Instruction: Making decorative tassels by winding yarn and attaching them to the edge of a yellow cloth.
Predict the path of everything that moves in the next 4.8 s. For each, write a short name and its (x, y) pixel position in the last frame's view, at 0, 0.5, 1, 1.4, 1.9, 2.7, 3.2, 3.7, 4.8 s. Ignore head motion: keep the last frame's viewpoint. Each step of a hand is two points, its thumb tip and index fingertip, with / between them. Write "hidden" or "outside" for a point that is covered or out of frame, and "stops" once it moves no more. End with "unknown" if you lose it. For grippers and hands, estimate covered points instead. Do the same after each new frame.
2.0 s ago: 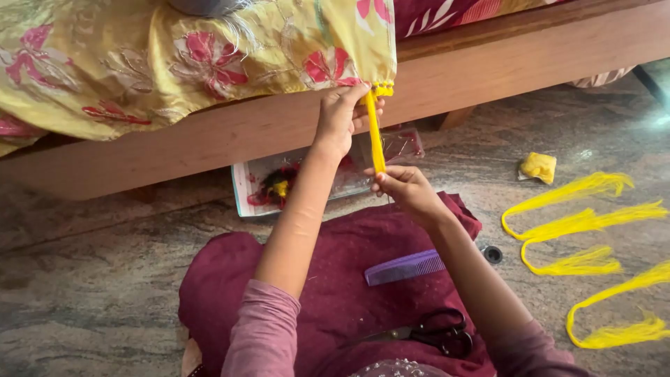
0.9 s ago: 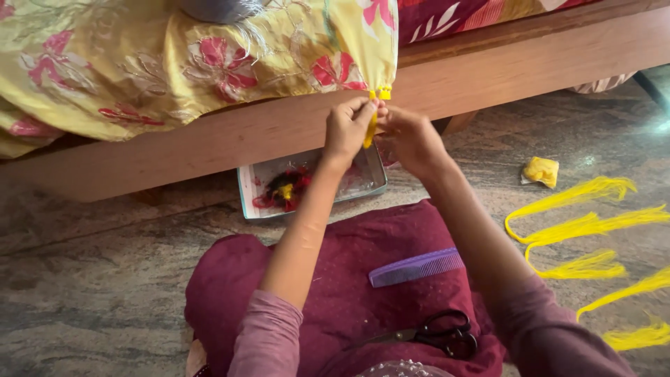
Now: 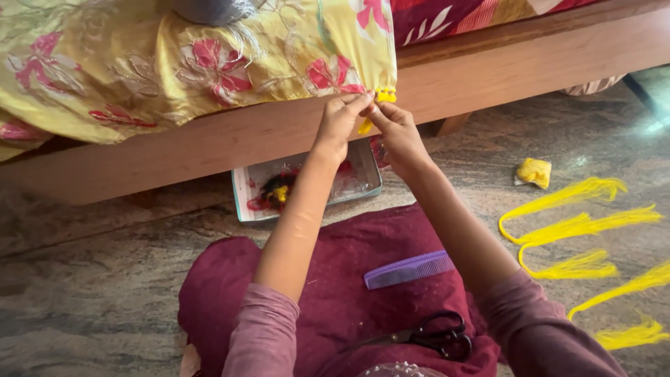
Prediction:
yellow yarn bundle: (366, 124) (370, 127) (367, 135) (362, 120) (360, 130) (369, 123) (366, 137) hidden hidden
purple comb: (410, 269) (419, 273) (409, 195) (428, 98) (395, 260) (388, 265) stops
left hand: (368, 94)/(374, 104) (365, 89)/(375, 93) (361, 90)/(370, 93) (357, 89)/(364, 92) (359, 93)/(367, 97) (354, 92)/(362, 88) (367, 98)/(374, 103) (368, 102)/(366, 112) (383, 99)/(384, 100)
right hand: (373, 102)/(362, 109) (401, 278)/(406, 273) (407, 194)/(391, 190) (405, 105)/(388, 98) (390, 264)/(386, 263) (369, 94)/(360, 97) (370, 109)/(361, 114) (344, 73)/(341, 64) (287, 38)/(277, 29)

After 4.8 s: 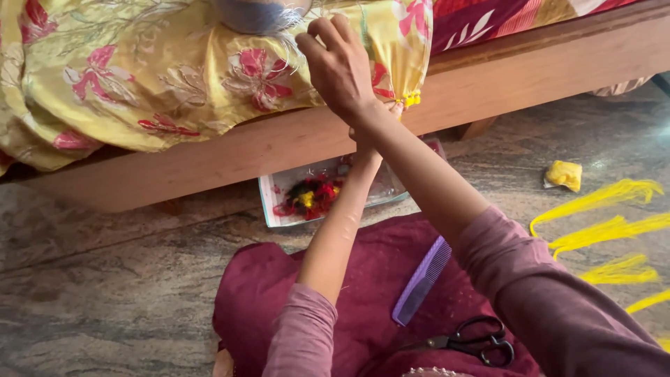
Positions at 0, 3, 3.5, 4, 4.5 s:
thin silver thread: (296, 46) hidden hidden outside hidden
left hand: (401, 107)/(401, 108) (404, 73)/(393, 85) (407, 77)/(407, 82) (407, 80)/(406, 83) (406, 86)/(405, 86)
right hand: (310, 50)/(300, 41) (472, 324)/(461, 316) outside outside/(639, 341) outside

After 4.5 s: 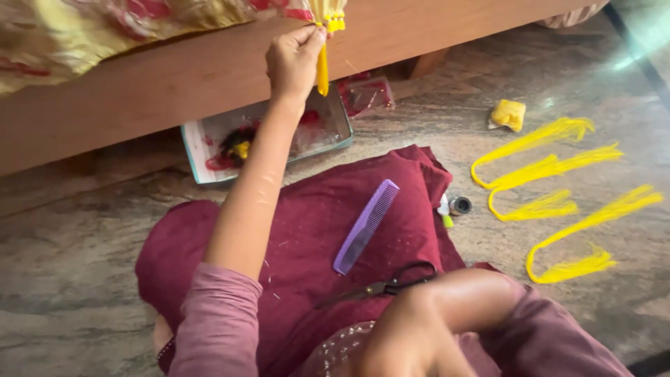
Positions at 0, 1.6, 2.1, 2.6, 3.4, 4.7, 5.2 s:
yellow yarn bundle: (322, 63) (324, 75) (327, 76) (322, 87) (323, 87) (308, 54) (309, 55)
thin silver thread: hidden (592, 242) hidden hidden (325, 49) (312, 57) (313, 58)
left hand: (321, 29)/(324, 29) (326, 39)/(330, 42) (326, 39)/(330, 43) (324, 46)/(325, 46) (320, 49)/(330, 52) (308, 60)/(313, 57) (308, 61)/(310, 59)
right hand: (530, 360)/(495, 354) (536, 199)/(536, 196) unknown

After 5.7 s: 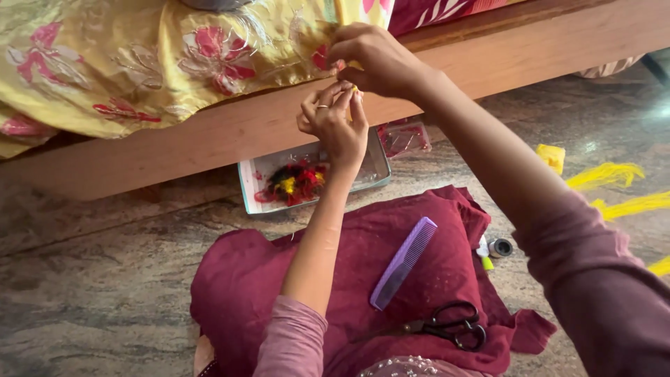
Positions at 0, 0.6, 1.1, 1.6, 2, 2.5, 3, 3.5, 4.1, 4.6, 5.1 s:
yellow yarn bundle: (353, 91) (358, 86) (352, 89) (358, 84) (361, 86) (357, 108) (371, 116) (374, 114) (367, 114) (372, 112) (369, 117)
thin silver thread: (362, 90) (362, 90) (363, 89) (364, 89) (364, 88) (364, 75) (371, 80) (391, 91) (368, 81) (363, 83) (359, 85)
left hand: (357, 92)/(356, 89) (357, 92)/(358, 90) (353, 90)/(353, 91) (358, 88)/(359, 86) (361, 89)/(362, 87) (357, 75)/(360, 77) (370, 81)/(367, 82) (379, 86)/(364, 86) (362, 73)/(360, 73) (363, 71)/(358, 69) (359, 77)/(355, 79)
right hand: (341, 77)/(338, 73) (370, 95)/(365, 88) (331, 66)/(334, 68) (365, 83)/(361, 76) (371, 93)/(367, 88) (375, 79)/(370, 72) (381, 69)/(377, 72) (377, 72)/(373, 77) (378, 79)/(377, 80) (374, 73)/(374, 64) (363, 93)/(374, 62)

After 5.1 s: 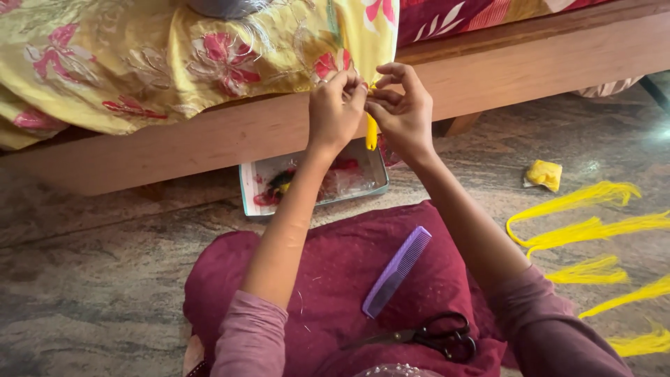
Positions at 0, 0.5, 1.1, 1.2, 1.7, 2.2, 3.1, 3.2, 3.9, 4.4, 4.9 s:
yellow yarn bundle: (372, 124) (370, 121) (366, 124) (368, 126) (367, 122) (365, 118) (374, 128) (376, 131) (374, 109) (400, 113) (400, 113)
black scissors: (418, 336) (418, 336) (418, 336) (418, 336) (418, 336) (418, 336) (418, 336) (418, 336) (418, 336) (418, 336) (441, 333)
thin silver thread: (363, 92) (359, 94) (363, 86) (363, 85) (367, 77) (369, 84) hidden hidden (362, 80) (374, 92) hidden
left hand: (363, 84)/(359, 86) (355, 88)/(357, 90) (371, 89)/(373, 90) (373, 93)/(372, 90) (366, 80)/(360, 81) (361, 79)/(357, 79) (368, 68)/(378, 98) (367, 64)/(371, 95) (350, 84)/(349, 77) (387, 103)/(365, 87) (376, 72)/(374, 70)
right hand: (367, 100)/(378, 70) (378, 93)/(380, 93) (379, 94)/(381, 92) (383, 91)/(383, 88) (376, 79)/(378, 71) (376, 85)/(376, 81) (389, 74)/(383, 74) (384, 72)/(381, 75) (376, 92)/(378, 91) (418, 282)/(420, 279) (469, 356)/(445, 329)

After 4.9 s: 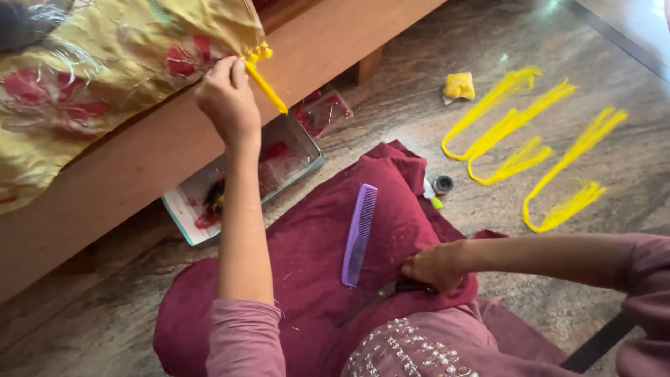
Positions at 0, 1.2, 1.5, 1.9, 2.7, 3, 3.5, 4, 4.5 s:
yellow yarn bundle: (267, 88) (267, 88) (267, 88) (267, 88) (268, 102) (274, 109) (265, 111) stops
black scissors: (398, 287) (321, 110) (325, 107) (329, 106) (355, 90) (356, 66) (343, 57) (335, 54) (334, 52)
left hand: (241, 59)/(238, 58) (233, 72)/(242, 81) (237, 71)/(245, 80) (241, 71)/(249, 79) (245, 70)/(256, 73) (249, 74)/(261, 73) (250, 80)/(263, 77) stops
right hand: (440, 292)/(414, 276) (348, 134)/(360, 146) (351, 135)/(363, 143) (352, 136)/(365, 144) (384, 127)/(401, 109) (388, 105)/(390, 73) (379, 92)/(394, 58) (371, 83)/(383, 58) (378, 75)/(388, 50)

